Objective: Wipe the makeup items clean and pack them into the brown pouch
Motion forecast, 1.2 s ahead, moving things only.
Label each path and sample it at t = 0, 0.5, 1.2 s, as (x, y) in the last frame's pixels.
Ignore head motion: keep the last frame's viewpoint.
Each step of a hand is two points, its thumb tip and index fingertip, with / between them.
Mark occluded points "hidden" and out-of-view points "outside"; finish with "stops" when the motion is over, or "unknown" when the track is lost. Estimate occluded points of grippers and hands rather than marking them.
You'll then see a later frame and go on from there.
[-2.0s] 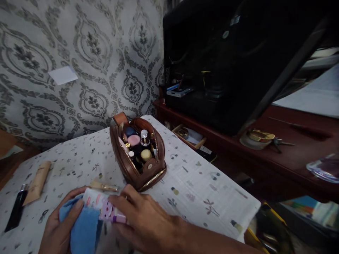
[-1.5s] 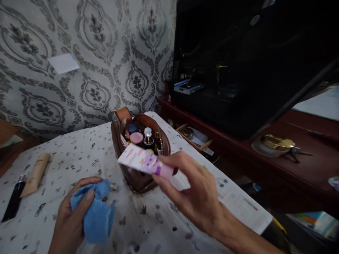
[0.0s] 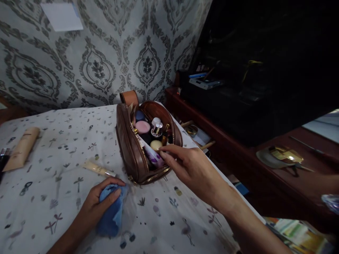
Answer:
right hand: (162, 152)/(159, 157) (148, 138)/(145, 138) (157, 159)/(148, 147)

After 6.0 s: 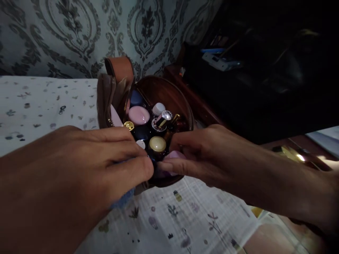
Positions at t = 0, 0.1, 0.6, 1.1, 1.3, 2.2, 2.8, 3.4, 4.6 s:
blue cloth: hidden (122, 196) (79, 243) outside (15, 243) outside outside outside outside
pink and white tube: (171, 164) (171, 163) (160, 153) (159, 159) (161, 155) stops
black tube with silver cap: hidden hidden hidden outside outside outside (34, 224) (10, 248) (22, 232)
right hand: (156, 163)/(180, 169) (160, 165)/(174, 166) (157, 155)/(161, 154) (168, 156)/(166, 149) outside (57, 223)/(55, 233) (62, 211)/(57, 191) (67, 218)/(61, 222) (60, 217)/(73, 223)

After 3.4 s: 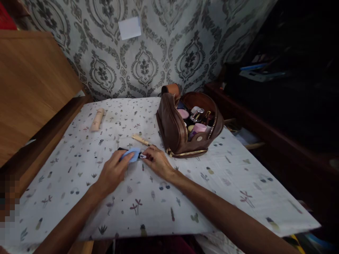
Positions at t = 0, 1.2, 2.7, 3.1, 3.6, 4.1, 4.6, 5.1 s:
blue cloth: (131, 155) (120, 154) (139, 155) (132, 153) (120, 152) (116, 154) (116, 154) (113, 146)
black tube with silver cap: (132, 153) (134, 151) (144, 154) (140, 151) (137, 147) (133, 147) (133, 147) (131, 143)
left hand: (126, 161)/(134, 153) (122, 150)/(122, 151) (140, 160)/(139, 151) (134, 154)/(135, 151) (128, 149)/(126, 149) (123, 142)/(121, 148) (122, 143)/(120, 147) (108, 136)/(116, 141)
right hand: (144, 158)/(143, 158) (148, 149)/(150, 156) (139, 156)/(144, 153) (145, 150)/(147, 150) (150, 145)/(150, 147) (148, 147)/(149, 147) (148, 148)/(150, 149) (144, 151)/(147, 149)

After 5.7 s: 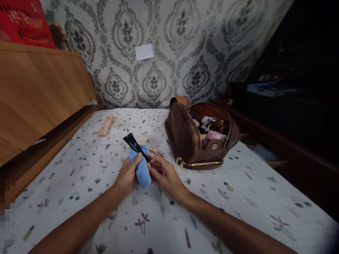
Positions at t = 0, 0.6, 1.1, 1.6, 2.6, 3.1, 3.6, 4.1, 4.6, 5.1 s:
blue cloth: (141, 168) (133, 166) (128, 164) (125, 161) (126, 166) (129, 164) (153, 159) (162, 174) stops
black tube with silver cap: (137, 148) (136, 155) (133, 155) (137, 154) (133, 157) (135, 153) (155, 136) (168, 139) (228, 117) (210, 129)
left hand: (144, 153)/(146, 158) (134, 146)/(138, 152) (131, 145)/(131, 147) (126, 143)/(126, 145) (128, 149)/(130, 147) (128, 144)/(134, 144) (159, 138)/(156, 144) (169, 155)/(163, 168) (172, 159)/(168, 170) (173, 159)/(168, 171)
right hand: (145, 167)/(151, 169) (145, 167)/(146, 175) (146, 166)/(149, 168) (147, 164)/(152, 164) (149, 169)/(149, 172) (144, 174)/(150, 172) (158, 157)/(159, 158) (183, 159)/(176, 163) (240, 124)/(229, 124) (212, 128)/(210, 122)

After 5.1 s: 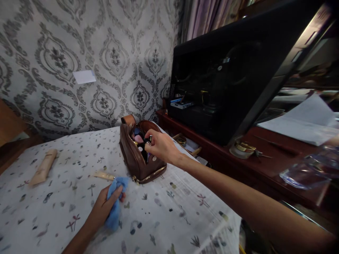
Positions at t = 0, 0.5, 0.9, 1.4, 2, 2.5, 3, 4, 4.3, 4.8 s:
blue cloth: (115, 203) (115, 203) (116, 203) (115, 204) (96, 186) (110, 174) (101, 182) (84, 215) (82, 217) (81, 221)
slim cream tube with metallic cap: (104, 176) (104, 176) (104, 176) (104, 176) (109, 177) (116, 184) (106, 191) (103, 199) (99, 199) (99, 203)
left hand: (123, 184)/(123, 196) (123, 185)/(123, 196) (123, 185)/(124, 197) (123, 185)/(123, 197) (98, 173)/(100, 172) (113, 183)/(115, 183) (97, 180)/(99, 186) (100, 212)/(98, 213) (95, 217)/(95, 213) (94, 222)/(95, 216)
right hand: (147, 145)/(146, 140) (144, 149)/(145, 146) (146, 141)/(144, 143) (146, 141)/(140, 142) (116, 187)/(115, 178) (115, 189)/(113, 190) (112, 192)/(109, 193) (106, 185)/(111, 188) (103, 192)/(103, 185) (101, 195)/(108, 192)

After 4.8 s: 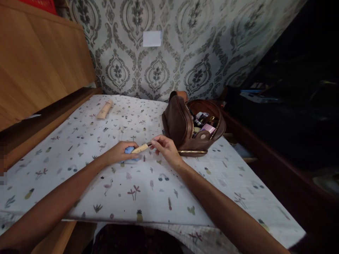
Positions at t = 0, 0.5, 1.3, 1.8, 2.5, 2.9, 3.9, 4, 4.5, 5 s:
blue cloth: (130, 152) (130, 152) (144, 149) (133, 166) (136, 138) (150, 135) (191, 95) (191, 95) (191, 96) (190, 97)
slim cream tube with metallic cap: (141, 148) (142, 149) (150, 148) (144, 149) (153, 158) (155, 155) (208, 100) (206, 100) hidden hidden
left hand: (140, 157)/(138, 155) (140, 157)/(138, 155) (152, 152)/(152, 142) (143, 160)/(139, 158) (145, 133)/(142, 129) (158, 126)/(150, 135) (196, 95)/(193, 96) (196, 94)/(193, 96) (194, 95)/(189, 98) (194, 95)/(189, 99)
right hand: (151, 141)/(152, 144) (151, 140)/(153, 144) (151, 143)/(149, 144) (160, 135)/(154, 138) (153, 146)/(150, 152) (161, 150)/(148, 155) (212, 105)/(210, 104) (208, 105)/(206, 102) (201, 110)/(197, 111) (194, 110)/(196, 111)

